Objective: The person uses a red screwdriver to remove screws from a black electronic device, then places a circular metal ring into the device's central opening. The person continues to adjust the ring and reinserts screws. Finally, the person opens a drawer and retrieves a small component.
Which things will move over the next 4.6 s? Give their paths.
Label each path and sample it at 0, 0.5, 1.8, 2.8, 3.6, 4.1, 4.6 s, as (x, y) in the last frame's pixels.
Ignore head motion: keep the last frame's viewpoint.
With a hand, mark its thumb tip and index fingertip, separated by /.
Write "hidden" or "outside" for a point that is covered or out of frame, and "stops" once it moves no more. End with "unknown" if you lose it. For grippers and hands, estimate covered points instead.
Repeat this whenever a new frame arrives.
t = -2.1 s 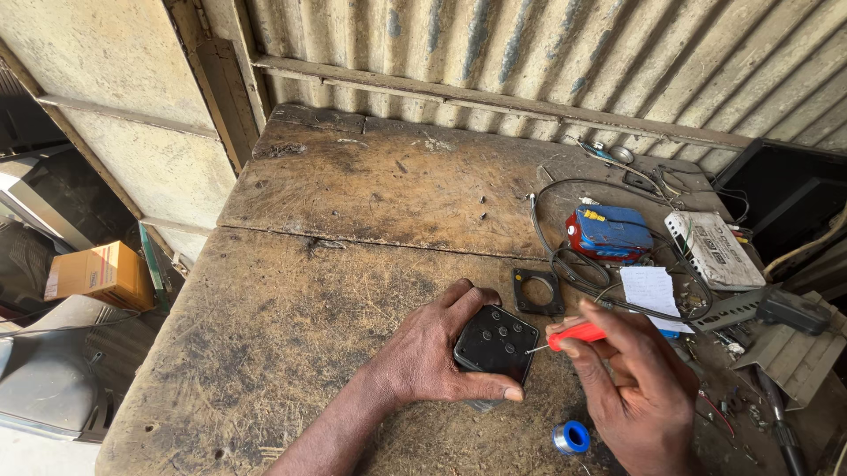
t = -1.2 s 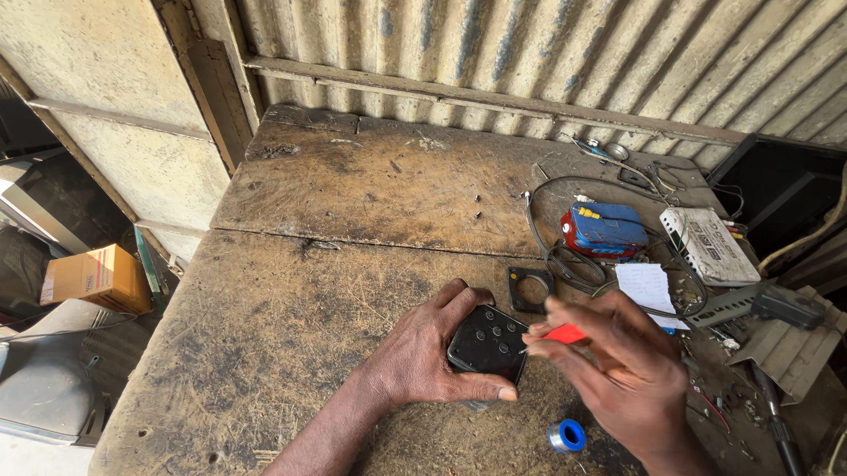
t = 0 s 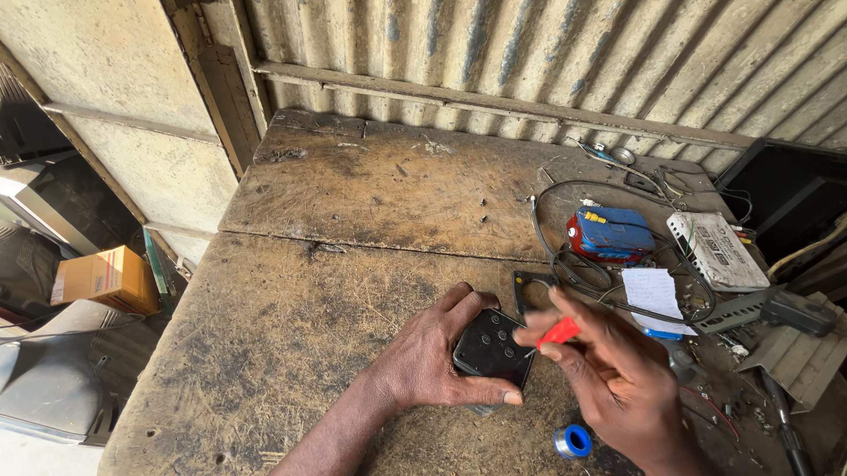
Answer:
red screwdriver: (559, 333) (559, 324) (560, 327) (557, 338) (597, 377) (604, 363) (615, 384)
right hand: (558, 348)/(560, 290) (535, 341)/(546, 283) (558, 351)/(562, 291) (552, 350)/(552, 306) (584, 381)/(579, 370) (596, 368)/(595, 362) (605, 391)/(593, 371)

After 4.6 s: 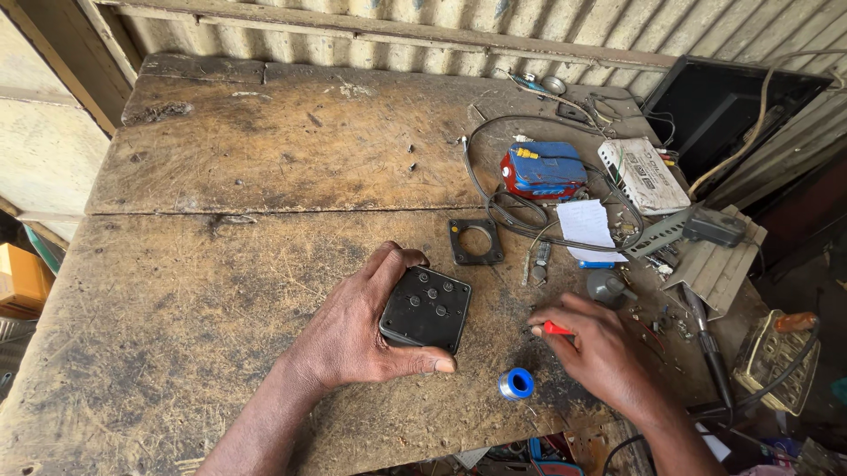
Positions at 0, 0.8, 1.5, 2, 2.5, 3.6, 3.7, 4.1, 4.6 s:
red screwdriver: (556, 329) (511, 302) (509, 307) (512, 290) (506, 280) (503, 280) (501, 280) (497, 281) (528, 244)
right hand: (547, 338)/(536, 319) (488, 304)/(483, 285) (486, 314)/(480, 292) (479, 303)/(477, 292) (471, 303)/(480, 293) (468, 305)/(479, 291) (470, 305)/(481, 291) (467, 304)/(481, 292) (528, 265)/(536, 196)

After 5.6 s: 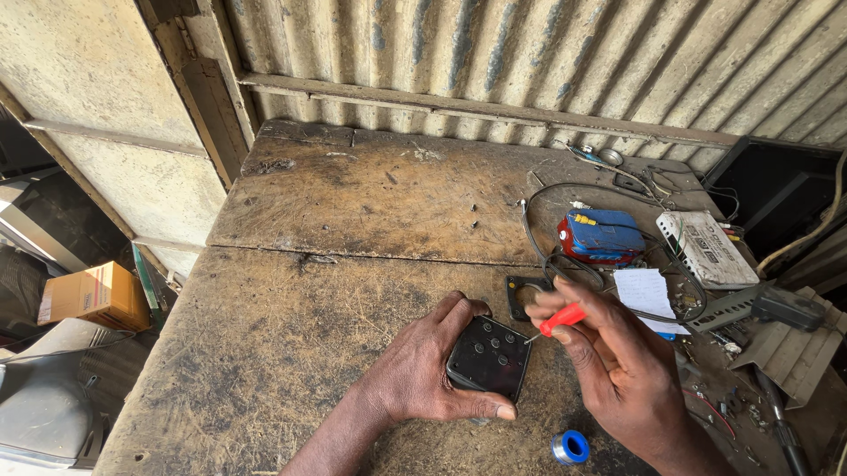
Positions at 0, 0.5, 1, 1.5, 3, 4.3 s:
red screwdriver: (562, 317) (564, 309) (554, 303) (557, 311) (549, 317) (644, 359)
right hand: (563, 332)/(563, 278) (556, 329)/(566, 268) (539, 328)/(547, 260) (532, 330)/(539, 266) (550, 341)/(543, 284) (616, 362)/(610, 344)

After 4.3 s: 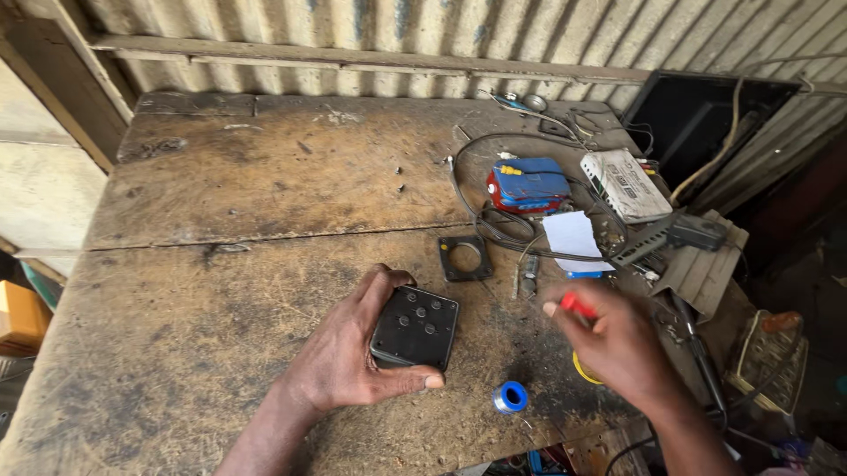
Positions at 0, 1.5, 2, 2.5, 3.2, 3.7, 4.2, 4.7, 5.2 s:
red screwdriver: (577, 305) (545, 351) (543, 342) (487, 347) (508, 374) (511, 378) (513, 376) (544, 323) (527, 320)
right hand: (552, 312)/(545, 296) (538, 363)/(527, 343) (534, 352)/(532, 338) (463, 356)/(461, 339) (473, 368)/(463, 343) (479, 369)/(458, 348) (481, 371)/(463, 348) (516, 352)/(510, 312) (520, 328)/(535, 270)

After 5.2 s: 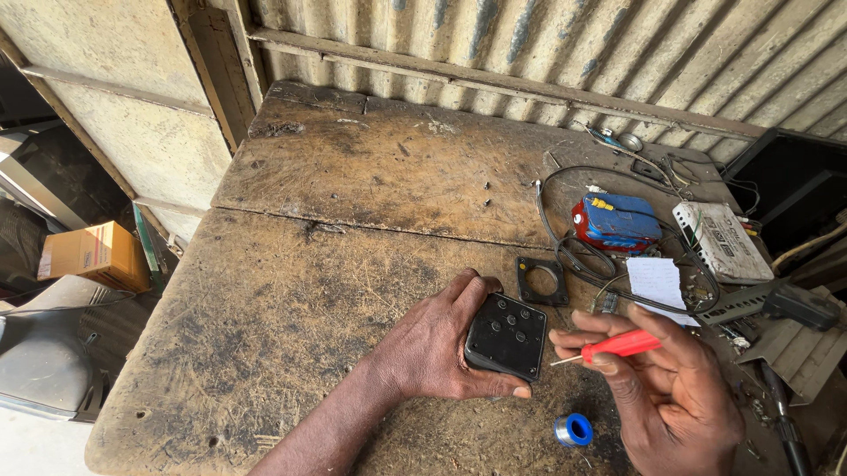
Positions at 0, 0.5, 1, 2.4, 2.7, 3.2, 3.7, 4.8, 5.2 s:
red screwdriver: (618, 346) (602, 346) (597, 347) (575, 343) (579, 348) (571, 344) (571, 351) (569, 348) (667, 360)
left hand: (523, 401)/(495, 286) (524, 402)/(495, 288) (525, 403)/(495, 287) (523, 406)/(495, 288) (522, 405)/(493, 288) (523, 407)/(494, 289) (522, 407)/(494, 291) (522, 405)/(489, 292) (498, 388)/(494, 285)
right hand: (609, 353)/(636, 299) (588, 357)/(618, 303) (586, 360)/(606, 303) (578, 363)/(590, 297) (576, 363)/(581, 300) (569, 364)/(579, 303) (571, 372)/(576, 305) (558, 361)/(568, 305) (643, 367)/(637, 349)

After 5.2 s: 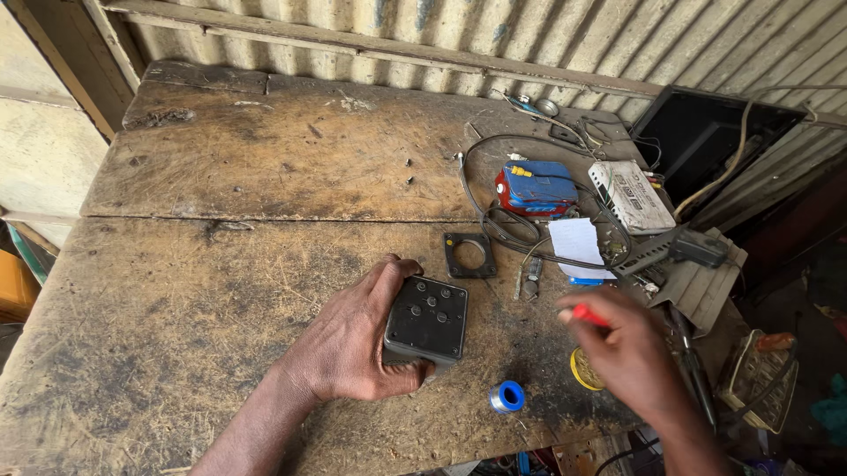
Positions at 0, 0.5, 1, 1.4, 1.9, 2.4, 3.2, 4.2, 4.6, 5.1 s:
red screwdriver: (588, 315) (541, 347) (540, 327) (481, 333) (458, 336) (468, 340) (457, 328) (491, 317) (482, 317) (481, 315)
black cube-shaped device with buttons: (427, 319) (436, 317) (444, 312) (439, 315) (426, 318) (430, 318) (427, 318) (435, 318) stops
left hand: (426, 369)/(415, 266) (451, 372)/(409, 277) (451, 392)/(409, 275) (451, 397)/(412, 286) (448, 398)/(428, 268) (448, 397)/(427, 273) (450, 395)/(429, 274) stops
right hand: (568, 325)/(561, 309) (535, 355)/(522, 335) (527, 336)/(525, 319) (466, 343)/(458, 330) (444, 342)/(434, 328) (448, 354)/(435, 335) (433, 352)/(435, 333) (486, 329)/(497, 270) (473, 331)/(483, 270) (469, 329)/(484, 268)

